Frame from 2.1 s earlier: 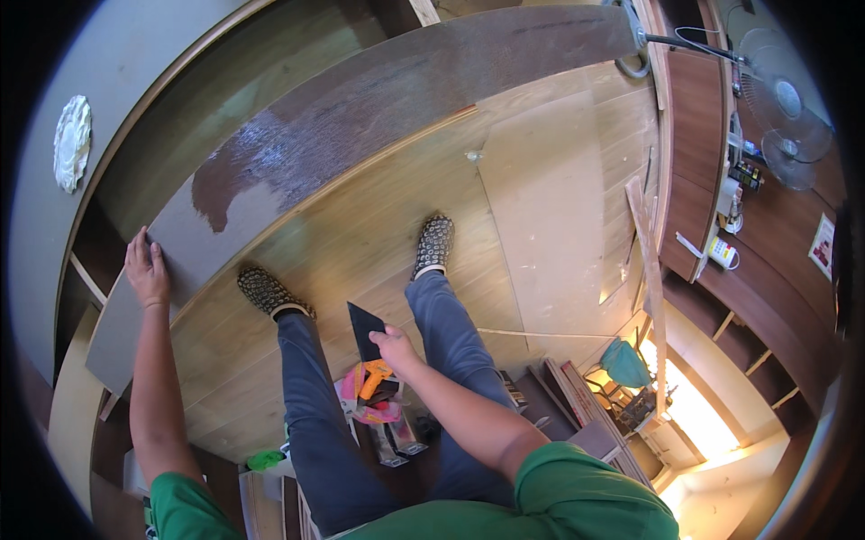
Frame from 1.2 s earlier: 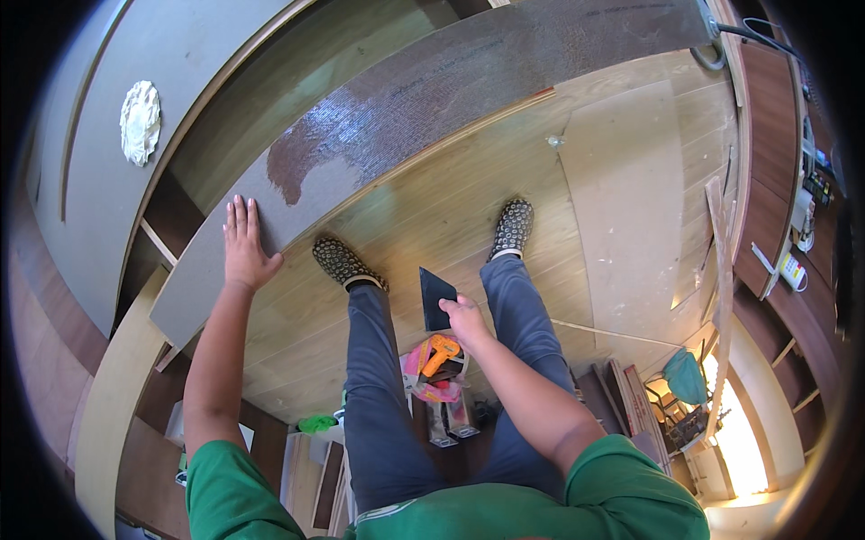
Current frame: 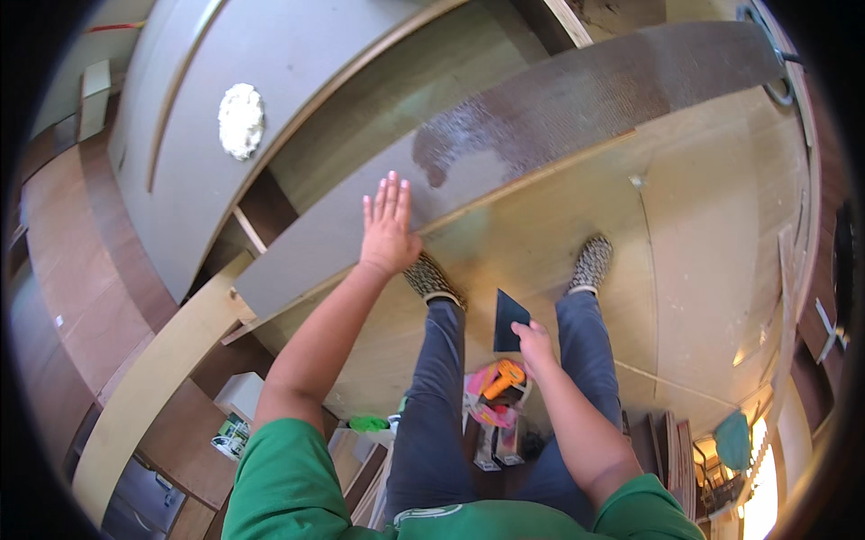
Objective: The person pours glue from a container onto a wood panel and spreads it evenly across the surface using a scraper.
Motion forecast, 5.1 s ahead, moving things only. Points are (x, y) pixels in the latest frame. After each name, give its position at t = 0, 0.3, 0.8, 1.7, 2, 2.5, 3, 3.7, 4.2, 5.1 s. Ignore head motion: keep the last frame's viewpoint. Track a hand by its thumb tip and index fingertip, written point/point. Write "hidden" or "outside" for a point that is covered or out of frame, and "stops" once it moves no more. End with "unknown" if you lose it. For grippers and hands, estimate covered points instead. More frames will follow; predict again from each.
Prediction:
dark blue scraper: (510, 321) (507, 316) (505, 309) (507, 313) (507, 313) (506, 313) (506, 312) (506, 314) (506, 313) (464, 225)
black and yellow glue can: hidden outside outside (376, 230) (404, 221) (421, 208) (422, 204) (407, 214) (380, 236) (346, 267)
left hand: (405, 224)/(402, 183) (355, 29)/(288, 13) outside (373, 272)/(325, 191) (406, 263)/(368, 171) (421, 255)/(386, 153) (421, 250)/(387, 148) (401, 261)/(370, 156) (376, 280)/(341, 183) (333, 316)/(288, 245)
right hand: (512, 323)/(508, 321) (510, 318)/(506, 316) (510, 314)/(507, 310) (512, 316)/(506, 313) (512, 316)/(505, 313) (509, 315)/(504, 312) (510, 315)/(504, 312) (510, 315)/(503, 312) (509, 316)/(504, 312) (478, 214)/(468, 197)

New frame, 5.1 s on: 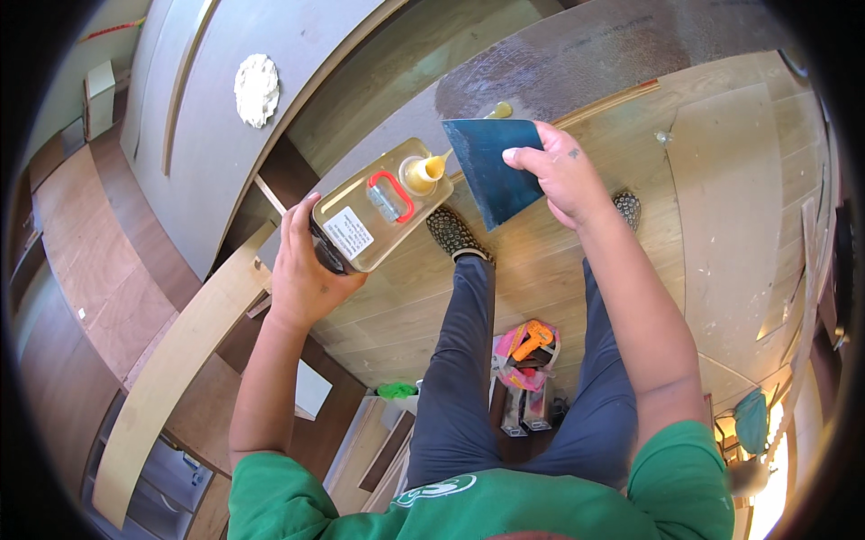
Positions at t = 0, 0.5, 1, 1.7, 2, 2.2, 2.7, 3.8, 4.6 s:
dark blue scraper: (496, 166) (480, 172) (561, 162) (543, 155) (542, 153) (539, 141) (542, 107) (557, 132) (523, 96)
black and yellow glue can: (377, 209) (375, 211) (321, 181) (290, 31) (345, 22) hidden hidden hidden hidden
left hand: (363, 264)/(316, 190) (351, 264)/(316, 194) (315, 237)/(254, 176) (276, 29)/(233, 30) outside outside (370, 122)/(340, 100) (380, 159)/(357, 145) (384, 158)/(360, 142)
right hand: (510, 155)/(499, 140) (500, 158)/(485, 140) (581, 158)/(568, 137) (558, 158)/(553, 146) (553, 153)/(547, 145) (553, 143)/(546, 136) (546, 113)/(545, 109) (568, 131)/(564, 131) (535, 109)/(534, 91)

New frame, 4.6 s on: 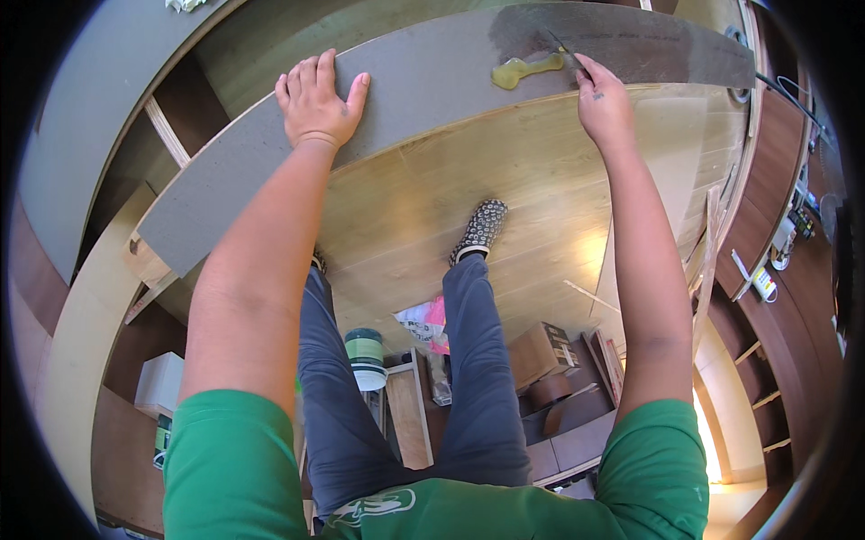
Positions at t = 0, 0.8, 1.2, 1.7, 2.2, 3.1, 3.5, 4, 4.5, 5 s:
dark blue scraper: (569, 55) (585, 60) (582, 83) (575, 104) (544, 70) (513, 63) (487, 115) (474, 83) (489, 54) (434, 120)
right hand: (582, 71)/(580, 55) (609, 80)/(591, 52) (605, 104)/(587, 74) (596, 128)/(580, 99) (572, 92)/(552, 63) (544, 80)/(525, 52) (519, 136)/(498, 111) (509, 119)/(487, 90) (519, 76)/(496, 47) (464, 147)/(443, 116)

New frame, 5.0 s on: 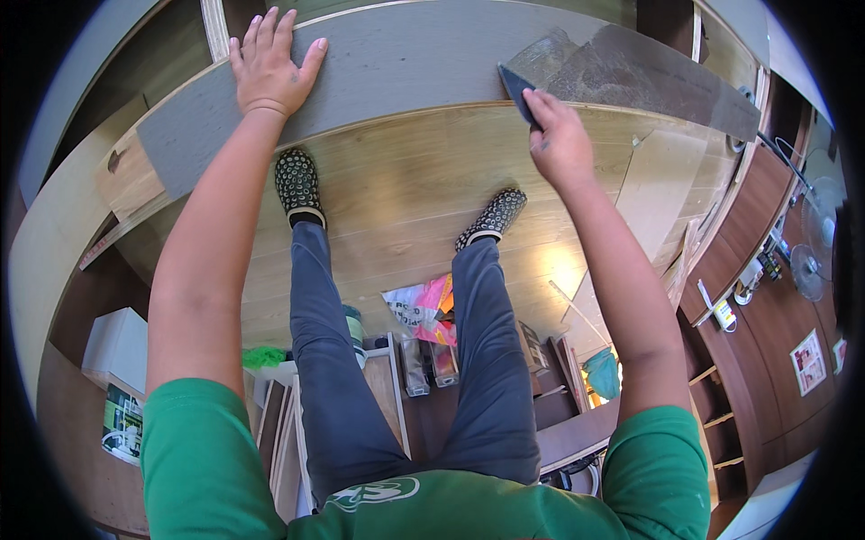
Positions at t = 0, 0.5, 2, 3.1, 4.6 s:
dark blue scraper: (518, 93) (578, 96) (612, 12) (561, 4) (535, 68)
right hand: (539, 126)/(528, 93) (584, 96)/(575, 93) outside outside (551, 53)/(546, 54)

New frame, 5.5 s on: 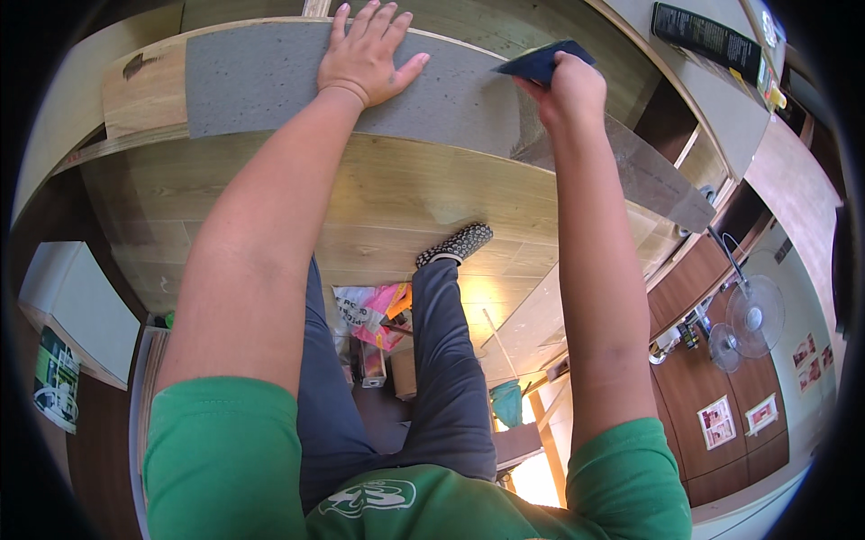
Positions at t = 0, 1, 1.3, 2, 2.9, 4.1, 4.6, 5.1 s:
dark blue scraper: (541, 63) (515, 132) (562, 110) (524, 167) (566, 165) (522, 77) (525, 85) (533, 92)
right hand: (559, 55)/(552, 52) (518, 169)/(528, 132) (563, 137)/(566, 109) (530, 176)/(528, 158) (572, 160)/(566, 159) (514, 93)/(516, 88) (518, 119)/(531, 90) (547, 112)/(544, 89)

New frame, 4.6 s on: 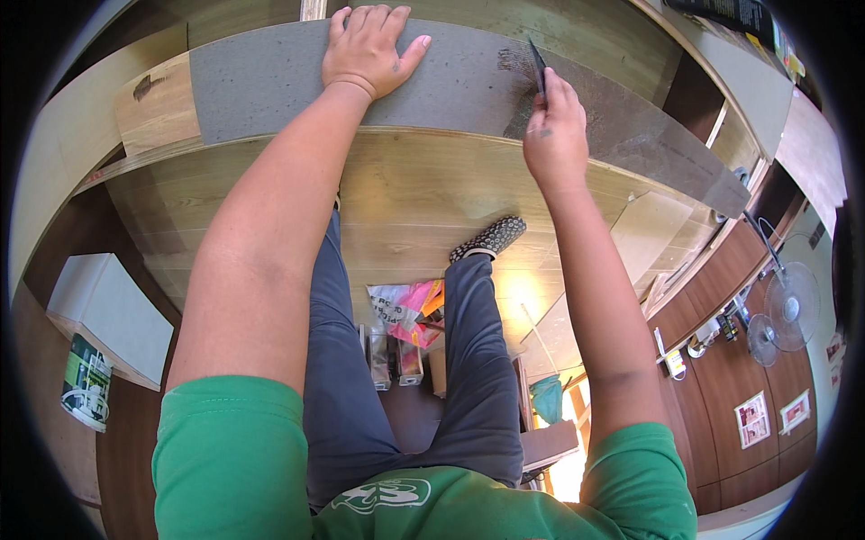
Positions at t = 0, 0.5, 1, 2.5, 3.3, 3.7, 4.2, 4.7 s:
dark blue scraper: (538, 67) (547, 74) (564, 33) (503, 141) (661, 170) (579, 115) (568, 94) (546, 61)
left hand: (424, 39)/(406, 5) (422, 38)/(402, 5) (424, 37)/(406, 5) (411, 36)/(396, 8) stops
right hand: (534, 103)/(546, 72) (564, 93)/(558, 70) (587, 30)/(575, 23) (509, 151)/(508, 137) (662, 170)/(659, 160) (584, 133)/(594, 120) (563, 118)/(569, 100) (523, 89)/(546, 73)

